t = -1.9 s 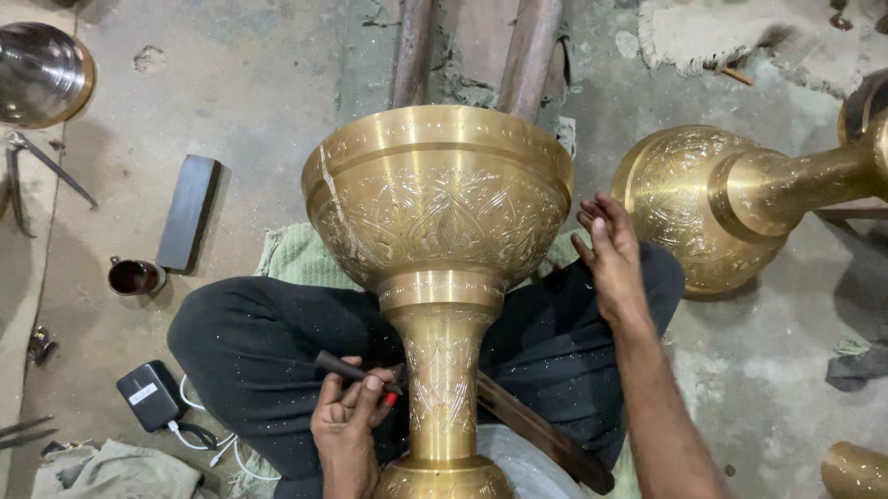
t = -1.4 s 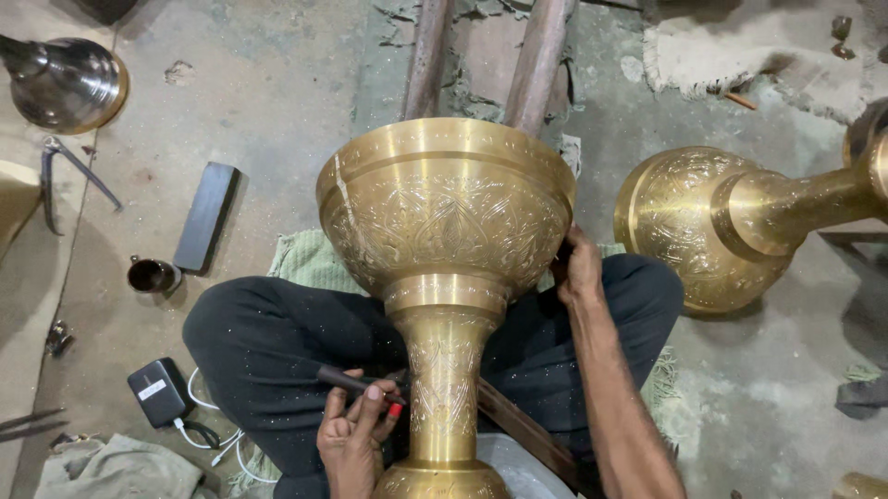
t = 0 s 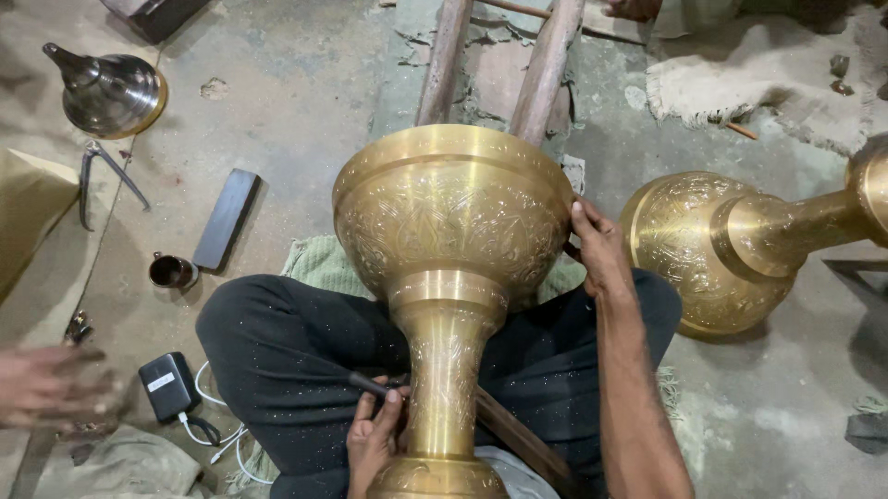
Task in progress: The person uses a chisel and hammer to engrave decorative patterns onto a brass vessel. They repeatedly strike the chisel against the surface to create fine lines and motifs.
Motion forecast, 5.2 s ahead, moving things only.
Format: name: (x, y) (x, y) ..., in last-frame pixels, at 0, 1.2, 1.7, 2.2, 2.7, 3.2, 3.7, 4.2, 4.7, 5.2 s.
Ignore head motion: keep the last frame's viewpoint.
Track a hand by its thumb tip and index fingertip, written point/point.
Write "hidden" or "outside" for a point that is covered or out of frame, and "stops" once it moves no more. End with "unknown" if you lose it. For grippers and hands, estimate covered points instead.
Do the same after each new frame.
large engraved brass vessel: (448, 272) (487, 309) stops
dark metal chisel with red band: (377, 390) (537, 209) (561, 227) (568, 240) (574, 246) (588, 254) (596, 262) stops
wooden striking stick: (527, 444) (532, 450) (686, 320) (691, 242) (646, 247) (679, 237) (757, 242) (770, 273) (738, 253) (667, 265)
left hand: (396, 381)/(388, 364) (529, 224)/(547, 194) (541, 242)/(575, 210) (545, 245)/(580, 222) (548, 259)/(579, 232) (566, 259)/(596, 240) (574, 259)/(607, 241) (573, 274)/(604, 248) (567, 268)/(602, 245) (563, 267)/(598, 251)
right hand: (568, 186)/(564, 180) outside/(552, 445) (691, 403)/(682, 366) (683, 334)/(704, 312) (663, 328)/(673, 313) (662, 323)/(675, 314) (670, 331)/(682, 330) (667, 353)/(676, 342) (660, 344)/(673, 334) (657, 342)/(671, 338)

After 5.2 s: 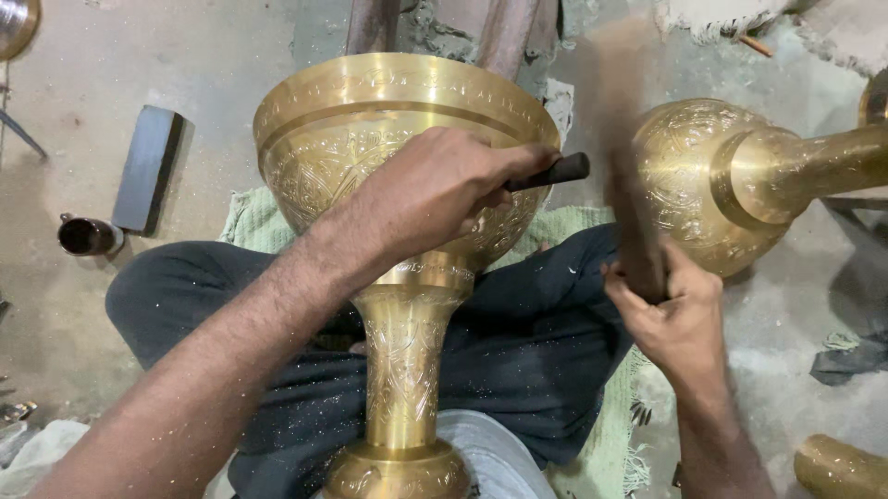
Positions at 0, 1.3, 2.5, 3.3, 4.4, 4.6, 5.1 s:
dark metal chisel with red band: (541, 175) (529, 175) (515, 178) (488, 189) (487, 199) (483, 204) (473, 210)
wooden striking stick: (629, 166) (639, 150) (580, 162) (556, 174) (667, 216) (622, 210) (680, 235)
left hand: (504, 178)/(547, 155) (501, 192)/(540, 157) (503, 203)/(524, 158) (488, 211)/(496, 172) (479, 222)/(490, 183) (478, 221)/(485, 183) (477, 221)/(478, 191)
right hand: (615, 266)/(631, 261) (624, 261)/(646, 251) (616, 266)/(638, 254) (616, 259)/(637, 242) (633, 265)/(654, 244) (615, 273)/(627, 257) (620, 261)/(648, 251)

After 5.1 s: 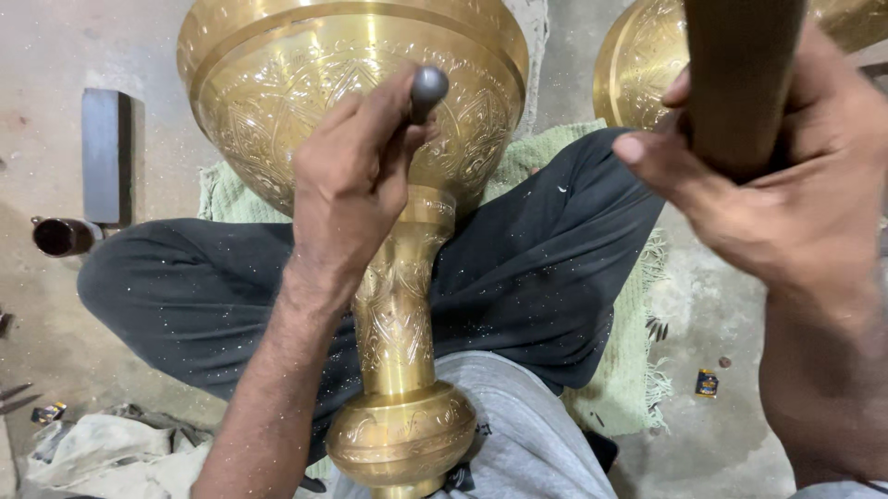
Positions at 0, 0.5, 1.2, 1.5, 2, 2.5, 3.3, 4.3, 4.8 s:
dark metal chisel with red band: (420, 103) (426, 101) (419, 118) (412, 130) (404, 140) (402, 151) (423, 159) (414, 64) (397, 89)
wooden striking stick: (740, 69) (683, 80) (539, 107) (481, 107) (481, 113) (475, 121) (596, 152) (679, 117) (625, 50)
left hand: (431, 121)/(419, 69) (431, 131)/(420, 79) (422, 137)/(411, 93) (414, 148)/(412, 125) (404, 155)/(391, 114) (406, 167)/(388, 122) (408, 181)/(417, 133) (408, 93)/(418, 37) (392, 122)/(392, 60)
right hand: (642, 137)/(686, 112) (655, 142)/(678, 111) (609, 165)/(621, 136) (606, 172)/(618, 143) (589, 171)/(600, 149) (572, 185)/(585, 160) (558, 206)/(573, 197) (572, 216)/(590, 209) (598, 176)/(605, 164)

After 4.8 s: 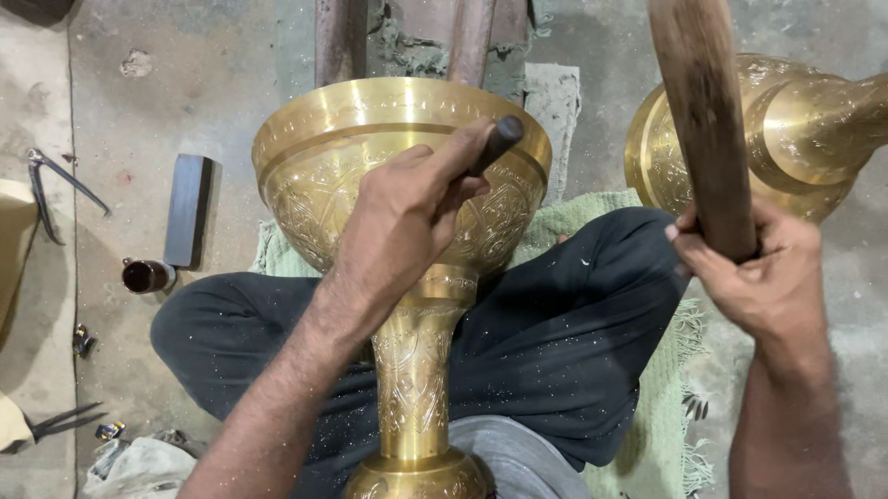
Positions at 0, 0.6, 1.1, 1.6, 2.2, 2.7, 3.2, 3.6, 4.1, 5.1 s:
dark metal chisel with red band: (487, 152) (480, 148) (476, 151) (473, 151) (476, 151) (480, 151) (483, 153) (487, 160) (490, 162) (495, 171)
wooden striking stick: (706, 118) (566, 114) (582, 100) (616, 97) (664, 116) (694, 114) (692, 118) (600, 110) (566, 117) (544, 127)
left hand: (479, 180)/(486, 129) (473, 173)/(481, 124) (472, 175)/(481, 124) (471, 183)/(470, 131) (482, 183)/(480, 124) (479, 180)/(483, 122) (482, 180)/(485, 126) (486, 183)/(491, 139) (490, 189)/(497, 139) (494, 191)/(495, 152)
right hand: (676, 235)/(683, 224) (680, 183)/(686, 155) (676, 174)/(687, 146) (659, 167)/(675, 130) (650, 194)/(676, 154) (663, 181)/(670, 125) (663, 184)/(679, 150) (668, 180)/(676, 150) (664, 184)/(666, 163) (660, 205)/(671, 184)

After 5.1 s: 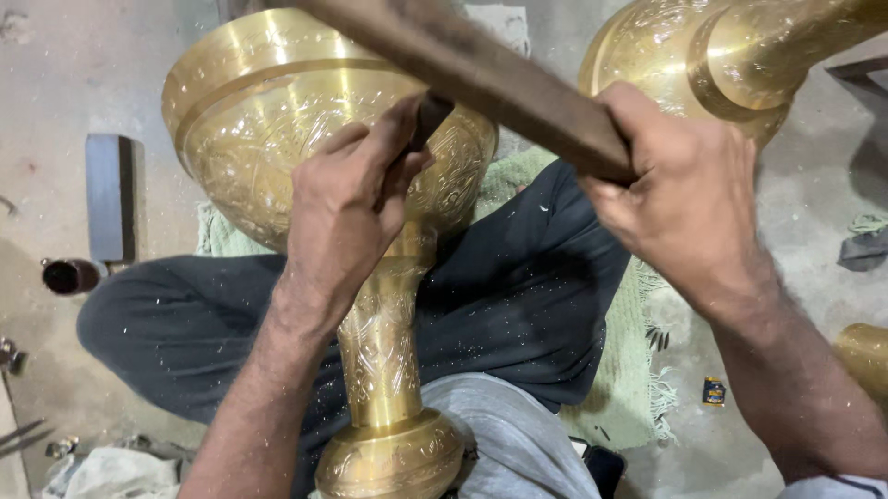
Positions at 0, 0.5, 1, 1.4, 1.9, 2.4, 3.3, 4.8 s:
dark metal chisel with red band: (422, 128) (424, 134) (434, 134) (444, 146) (464, 155) (478, 160) (475, 183) (429, 193)
wooden striking stick: (472, 72) (455, 90) (553, 108) (643, 113) (679, 131) (665, 142) (563, 157) (672, 250)
left hand: (425, 151)/(419, 105) (419, 159)/(420, 109) (429, 165)/(430, 118) (436, 173)/(442, 122) (442, 177)/(460, 140) (449, 183)/(478, 141) (434, 164)/(474, 155) (404, 203)/(427, 172)
right hand: (601, 151)/(611, 126) (572, 151)/(592, 134) (577, 170)/(600, 155) (592, 177)/(607, 183) (583, 193)/(599, 193) (568, 216)/(588, 217) (539, 237)/(556, 243) (566, 247)/(597, 242)

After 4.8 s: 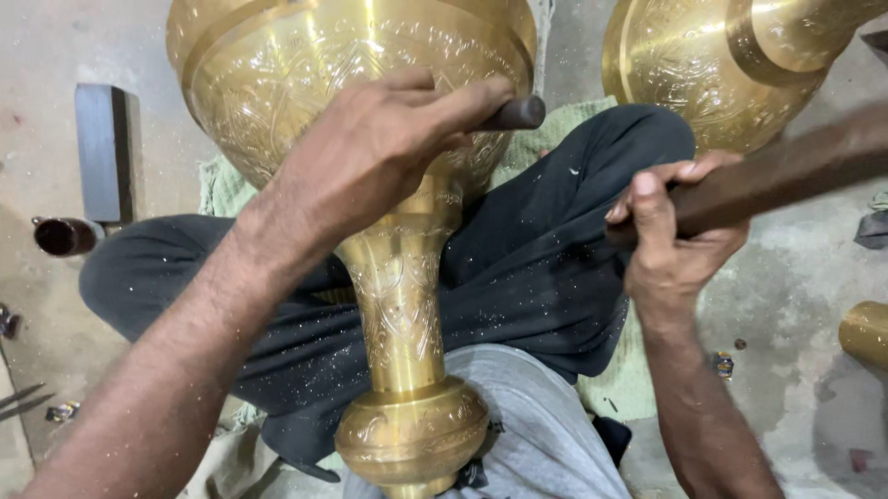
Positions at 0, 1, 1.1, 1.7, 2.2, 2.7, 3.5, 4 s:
dark metal chisel with red band: (499, 118) (505, 127) (496, 126) (484, 120) (474, 131) (430, 145) (325, 121) (479, 119)
wooden striking stick: (770, 180) (589, 139) (695, 145) (635, 143) (725, 150) (517, 142) (730, 92) outside
left hand: (469, 130)/(502, 92) (463, 135)/(502, 100) (472, 137)/(503, 99) (447, 145)/(474, 101) (443, 153)/(469, 106) (429, 155)/(423, 127) (355, 134)/(322, 98) (498, 122)/(472, 82)
right hand: (643, 182)/(678, 177) (594, 222)/(604, 219) (609, 216)/(623, 215) (609, 229)/(620, 231) (613, 226)/(619, 227) (625, 212)/(630, 206) (667, 191)/(681, 178) (802, 99)/(825, 35)

